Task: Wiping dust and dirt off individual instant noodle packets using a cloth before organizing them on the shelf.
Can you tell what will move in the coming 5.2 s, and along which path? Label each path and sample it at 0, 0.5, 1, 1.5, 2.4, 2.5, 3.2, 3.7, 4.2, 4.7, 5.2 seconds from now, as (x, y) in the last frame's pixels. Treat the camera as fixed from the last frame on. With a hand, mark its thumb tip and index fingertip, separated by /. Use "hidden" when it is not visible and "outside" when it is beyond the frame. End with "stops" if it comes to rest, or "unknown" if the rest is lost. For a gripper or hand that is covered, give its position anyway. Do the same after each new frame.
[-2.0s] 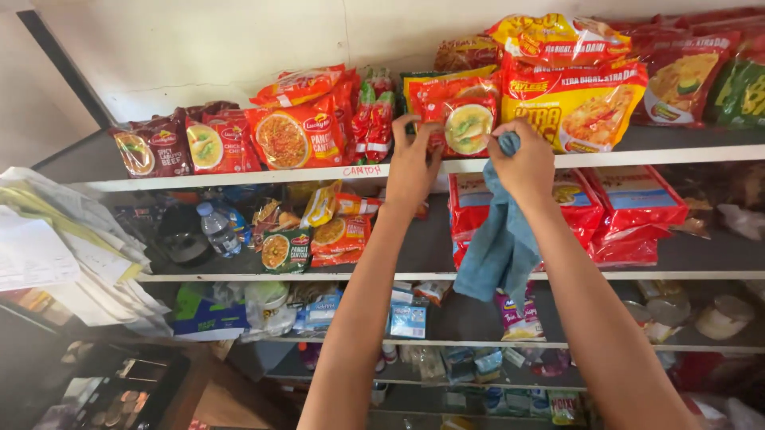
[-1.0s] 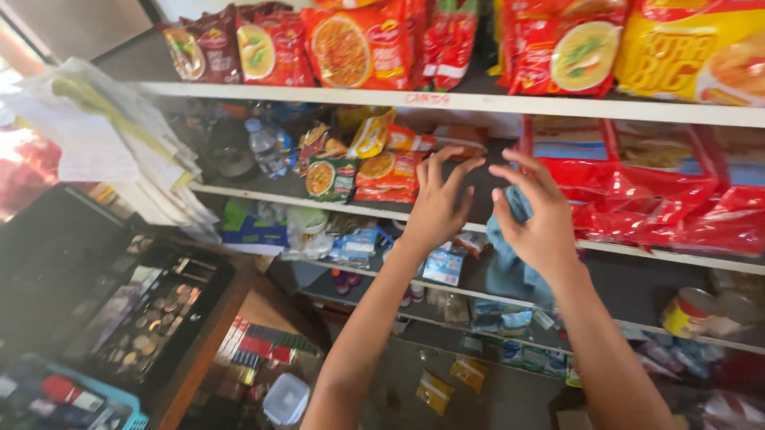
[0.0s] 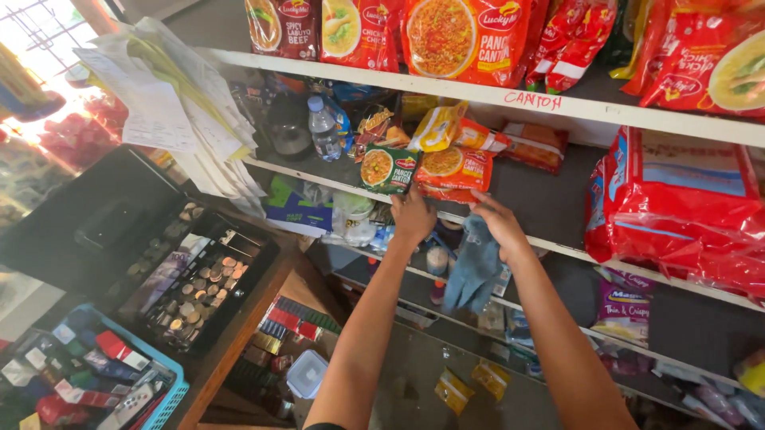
blue cloth: (473, 265) (476, 280) (521, 315) (557, 334) (567, 417) (574, 426) outside outside (543, 399) (631, 389) (553, 394)
orange pancit canton packet: (454, 167) (467, 180) (532, 201) (560, 211) (557, 321) (561, 330) (526, 361) (562, 386) (553, 381) (534, 418) (538, 370)
orange pancit canton packet: (452, 191) (463, 204) (524, 225) (556, 239) stops
left hand: (431, 207)/(412, 181) (437, 210)/(433, 186) (493, 228)/(492, 208) (517, 230)/(518, 227) (509, 337)/(505, 329) (489, 333)/(499, 319) (483, 339)/(501, 322) (511, 375)/(528, 361) (502, 359)/(526, 359) (493, 382)/(520, 380) (497, 357)/(529, 359)
right hand: (475, 206)/(473, 191) (481, 218)/(478, 209) (534, 250)/(533, 234) (573, 269)/(570, 251) (590, 331)/(572, 326) (595, 344)/(578, 337) (639, 390)/(636, 376) (521, 395)/(518, 366) (533, 395)/(538, 387) (676, 381)/(717, 398) (512, 410)/(524, 374)

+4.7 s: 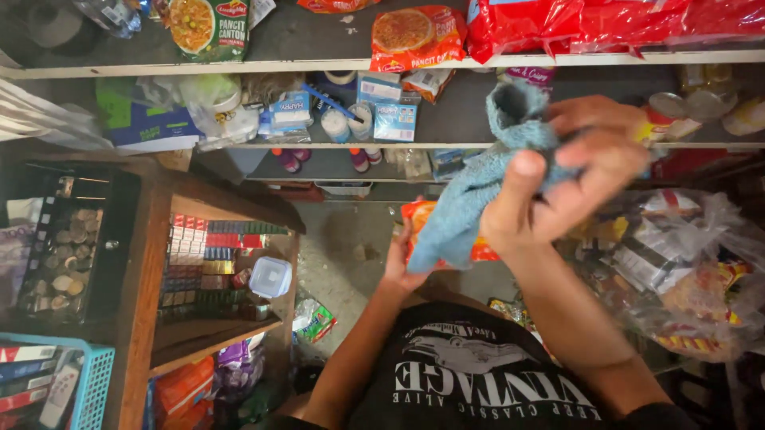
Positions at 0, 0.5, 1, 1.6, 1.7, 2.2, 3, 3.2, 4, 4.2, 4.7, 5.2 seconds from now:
blue cloth: (480, 179) (438, 210) (450, 178) (417, 214) (424, 211) (425, 217) (426, 215) (485, 217) (449, 230) (430, 208) (448, 249) (490, 283)
orange pancit canton packet: (445, 232) (437, 188) (428, 187) (440, 166) (433, 163) (430, 169) (454, 198) (445, 208) (425, 182) (432, 179) (437, 180) (465, 187)
left hand: (404, 216)/(430, 203) (398, 192)/(430, 180) (389, 184)/(405, 153) (386, 166)/(403, 137) (371, 167)/(391, 136) (374, 170)/(392, 141) (435, 244)/(436, 203) (431, 245)/(430, 185) (401, 188)/(411, 164) (404, 198)/(413, 180) (390, 196)/(423, 158) (428, 206)/(400, 159)
right hand: (522, 150)/(566, 150) (405, 242)/(405, 203) (453, 185)/(459, 160) (418, 229)/(411, 199) (426, 226)/(417, 199) (428, 234)/(418, 206) (432, 240)/(411, 214) (481, 198)/(473, 167) (450, 206)/(462, 168) (426, 231)/(424, 190) (420, 237)/(445, 175) (501, 210)/(482, 196)

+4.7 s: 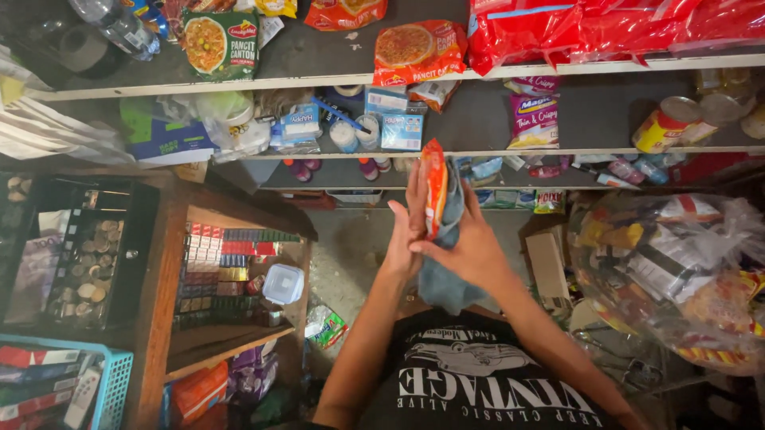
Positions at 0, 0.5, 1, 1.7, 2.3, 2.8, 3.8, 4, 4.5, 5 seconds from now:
blue cloth: (446, 257) (491, 290) (500, 226) (412, 218) (439, 197) (450, 205) (446, 218) (461, 207) (469, 215) (466, 215)
orange pancit canton packet: (434, 189) (463, 196) (427, 198) (426, 195) (417, 215) (415, 207) (421, 184) (419, 186) (426, 201) (428, 206)
left hand: (388, 205)/(420, 167) (425, 215)/(398, 169) (397, 213)/(418, 188) (418, 241)/(399, 169) (423, 246)/(415, 188) (401, 207)/(404, 174) (371, 184)/(395, 158) (374, 186)/(398, 162) (385, 192)/(414, 171) (392, 194)/(419, 172)
right hand: (418, 245)/(442, 184) (500, 218)/(482, 204) (506, 194)/(503, 193) (418, 241)/(398, 205) (444, 214)/(420, 174) (448, 215)/(449, 174) (444, 245)/(432, 202) (454, 230)/(460, 184) (470, 213)/(485, 163) (464, 219)/(477, 161)

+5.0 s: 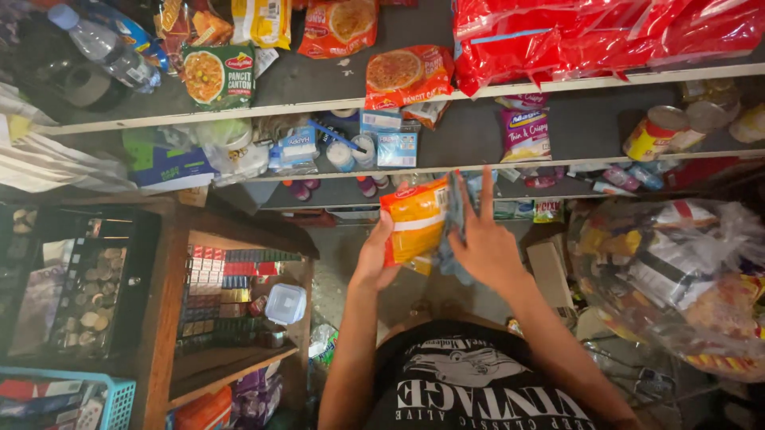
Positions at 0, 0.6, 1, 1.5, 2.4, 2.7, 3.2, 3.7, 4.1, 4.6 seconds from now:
blue cloth: (455, 227) (441, 227) (423, 235) (426, 229) (404, 245) (441, 234) (453, 235) (457, 250) (490, 310) (493, 209)
orange pancit canton packet: (418, 220) (405, 199) (409, 195) (423, 207) (414, 203) (408, 215) (422, 213) (441, 205) (461, 222) (429, 200)
left hand: (383, 211)/(409, 188) (361, 200)/(378, 174) (365, 197)/(398, 179) (389, 208)/(410, 207) (372, 211)/(403, 205) (378, 211)/(403, 189) (390, 211)/(414, 190) (385, 224)/(431, 190) (418, 235)/(408, 190) (416, 227)/(402, 193)
right hand: (454, 231)/(463, 175) (435, 255)/(427, 203) (422, 271)/(399, 225) (421, 263)/(404, 217) (424, 278)/(395, 238) (444, 234)/(446, 197) (454, 244)/(466, 199) (427, 255)/(459, 201) (492, 250)/(483, 229) (498, 223)/(517, 182)

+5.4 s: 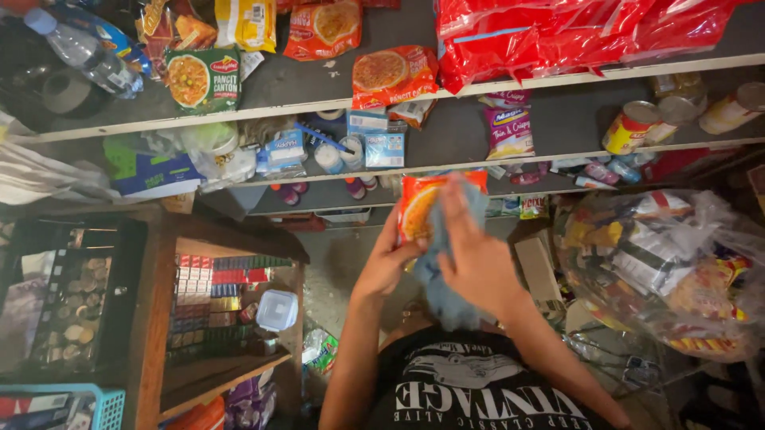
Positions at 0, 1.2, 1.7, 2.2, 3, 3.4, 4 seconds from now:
blue cloth: (449, 257) (431, 228) (438, 229) (425, 222) (477, 276) (476, 266) (471, 263)
orange pancit canton packet: (433, 205) (411, 205) (408, 205) (384, 191) (413, 205) (414, 198) (404, 182)
left hand: (423, 247)/(410, 197) (380, 215)/(394, 198) (376, 214)/(389, 200) (346, 207)/(360, 189) (406, 232)/(382, 182) (378, 212)/(366, 179) (366, 193)/(327, 147)
right hand: (438, 263)/(438, 189) (435, 246)/(445, 180) (442, 233)/(453, 171) (426, 262)/(409, 210) (474, 217)/(456, 207) (464, 217)/(459, 208) (474, 201)/(470, 177)

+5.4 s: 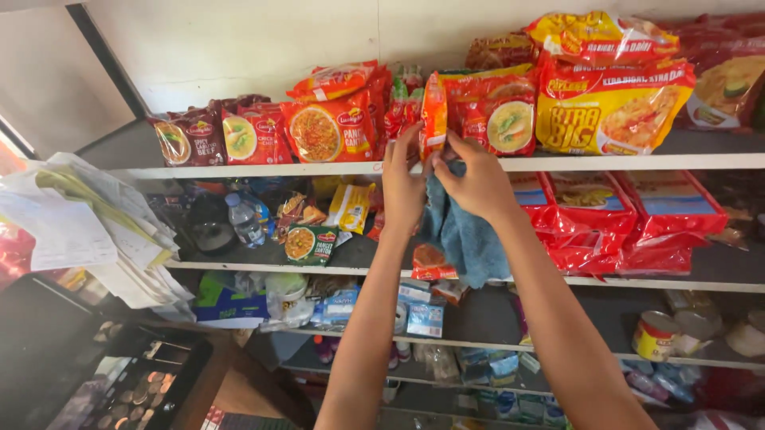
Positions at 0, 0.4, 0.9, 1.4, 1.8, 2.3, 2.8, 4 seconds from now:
blue cloth: (464, 233) (454, 247) (455, 255) (457, 346) (449, 353) (458, 368) (461, 392) (482, 379)
orange pancit canton packet: (433, 117) (434, 110) (430, 118) (424, 155) (424, 155) (424, 155) (424, 155) hidden
orange pancit canton packet: (432, 262) (432, 262) (432, 262) (432, 262) (430, 260) (434, 266) (429, 297) (455, 375)
left hand: (434, 158)/(419, 123) (432, 150)/(417, 139) (429, 172)/(419, 145) (436, 280)/(434, 257) (428, 300)/(416, 276) (420, 306)/(417, 296) (430, 310)/(417, 301) (440, 370)/(463, 358)
right hand: (433, 165)/(443, 130) (435, 180)/(441, 135) (438, 194)/(442, 146) (441, 281)/(441, 248) (444, 311)/(446, 279) (459, 324)/(466, 295) (463, 351)/(456, 333) (489, 376)/(472, 338)

